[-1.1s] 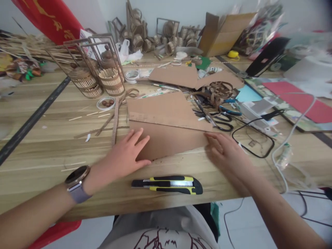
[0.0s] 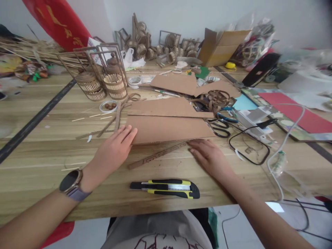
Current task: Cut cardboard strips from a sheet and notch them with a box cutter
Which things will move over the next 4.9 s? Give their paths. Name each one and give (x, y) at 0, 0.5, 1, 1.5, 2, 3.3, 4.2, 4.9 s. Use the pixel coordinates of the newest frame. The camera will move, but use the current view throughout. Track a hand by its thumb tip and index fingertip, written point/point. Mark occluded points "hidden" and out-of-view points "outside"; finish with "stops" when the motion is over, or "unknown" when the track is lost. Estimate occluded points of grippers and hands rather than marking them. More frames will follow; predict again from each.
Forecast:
brown cardboard sheet: (167, 125) (166, 127) (160, 130) (159, 122) stops
corrugated cardboard strip: (162, 153) (175, 158) (185, 120) (167, 113) (166, 117) (145, 113) (142, 116) (140, 118)
left hand: (128, 141)/(136, 130) (128, 144)/(136, 133) (145, 151)/(144, 145) (172, 148)/(165, 151) (165, 147)/(162, 152) (157, 137)/(154, 141) stops
right hand: (191, 148)/(187, 145) (205, 163)/(198, 160) (187, 139)/(187, 148) (165, 128)/(165, 136) (161, 134)/(159, 140) (158, 148)/(157, 150) (161, 147)/(158, 149) (161, 146)/(158, 150)

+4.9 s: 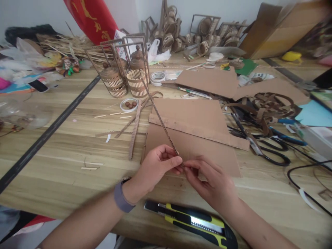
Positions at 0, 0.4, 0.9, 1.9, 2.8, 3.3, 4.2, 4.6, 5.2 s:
corrugated cardboard strip: (164, 126) (171, 125) (189, 132) (200, 134) (200, 137) (203, 132) (194, 135) (179, 134) (190, 128)
left hand: (188, 157)/(176, 157) (188, 159)/(179, 157) (190, 161)/(188, 162) (178, 167)/(176, 178) (180, 170)/(180, 178) (183, 165)/(179, 174) (180, 165)/(180, 174) (190, 167)/(178, 170) (180, 161)/(181, 170)
right hand: (187, 166)/(182, 170) (188, 167)/(185, 174) (188, 168)/(189, 176) (186, 166)/(187, 174) (197, 173)/(197, 179) (189, 169)/(189, 172) (191, 162)/(192, 165) (189, 163)/(188, 165) (188, 166)/(183, 168)

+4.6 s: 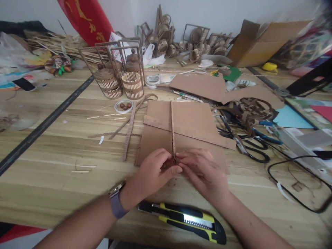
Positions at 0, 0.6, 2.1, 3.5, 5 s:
corrugated cardboard strip: (173, 135) (182, 129) (182, 138) (181, 140) (181, 142)
left hand: (182, 166)/(171, 170) (173, 160)/(174, 169) (176, 162)/(176, 172) (181, 163)/(184, 168) (179, 161)/(180, 170)
right hand: (182, 162)/(180, 164) (181, 165)/(176, 167) (188, 157)/(182, 157) (184, 162)/(179, 161) (180, 162)/(179, 163)

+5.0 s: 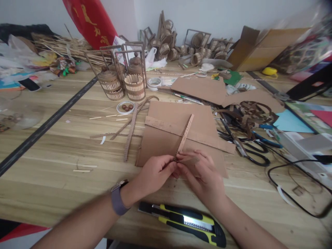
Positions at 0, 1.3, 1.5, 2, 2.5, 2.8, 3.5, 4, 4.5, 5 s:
corrugated cardboard strip: (182, 144) (181, 146) (181, 148) (180, 148) (180, 150) (178, 153) (179, 154) (176, 155) (177, 158) (177, 159)
curled brown paper liner strip: (190, 158) (192, 157) (200, 157) (195, 158) (203, 154) (204, 158) (205, 153) (197, 153) (205, 154) (205, 153)
right hand: (181, 164)/(179, 164) (181, 164)/(178, 163) (185, 162)/(182, 160) (182, 165)/(179, 165) (187, 160)/(183, 158) (186, 164)/(181, 162) (188, 159)/(184, 157) (181, 163)/(178, 163) (187, 161)/(183, 161) (185, 160)/(182, 161)

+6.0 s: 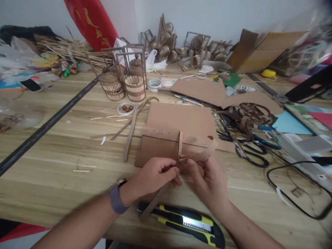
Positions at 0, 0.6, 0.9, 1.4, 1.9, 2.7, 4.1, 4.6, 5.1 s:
corrugated cardboard strip: (175, 168) (173, 173) (170, 179) (171, 183) (170, 187) (169, 189) (159, 195) (158, 199) (157, 201)
curled brown paper liner strip: (207, 153) (200, 150) (209, 150) (201, 146) (210, 151) (209, 149) (211, 147) (202, 144) (206, 148)
left hand: (181, 169)/(180, 179) (183, 167)/(181, 177) (182, 169)/(180, 180) (182, 166)/(181, 179) (184, 168)/(181, 177) (185, 166)/(182, 175) (183, 168)/(179, 180) (184, 165)/(182, 175) (185, 164)/(183, 172)
right hand: (189, 160)/(185, 157) (183, 164)/(178, 164) (190, 158)/(185, 155) (182, 163)/(178, 162) (185, 164)/(182, 162) (185, 164)/(181, 163) (189, 159)/(185, 156) (183, 163)/(179, 162) (182, 166)/(179, 165)

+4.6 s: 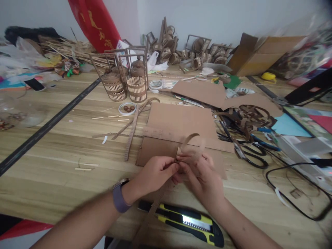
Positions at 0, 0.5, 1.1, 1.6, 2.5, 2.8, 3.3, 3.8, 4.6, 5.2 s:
corrugated cardboard strip: (158, 198) (158, 199) (154, 200) (153, 203) (153, 204) (145, 204) (149, 206) (160, 205) (127, 126) (126, 129)
curled brown paper liner strip: (202, 144) (206, 148) (212, 146) (204, 140) (206, 148) (205, 143) (187, 143) (204, 145) (247, 117) (217, 125)
left hand: (184, 164)/(182, 175) (185, 163)/(183, 171) (183, 166)/(182, 175) (181, 166)/(181, 178) (182, 165)/(180, 176) (183, 165)/(180, 177) (184, 164)/(175, 165) (185, 193)/(187, 196) (116, 138)/(118, 140) (120, 138)/(119, 130)
right hand: (183, 163)/(179, 161) (182, 165)/(180, 164) (188, 161)/(184, 157) (186, 160)/(183, 161) (187, 161)/(184, 159) (195, 150)/(190, 152) (179, 161)/(179, 164) (206, 140)/(210, 152) (247, 137)/(230, 133) (229, 152)/(217, 147)

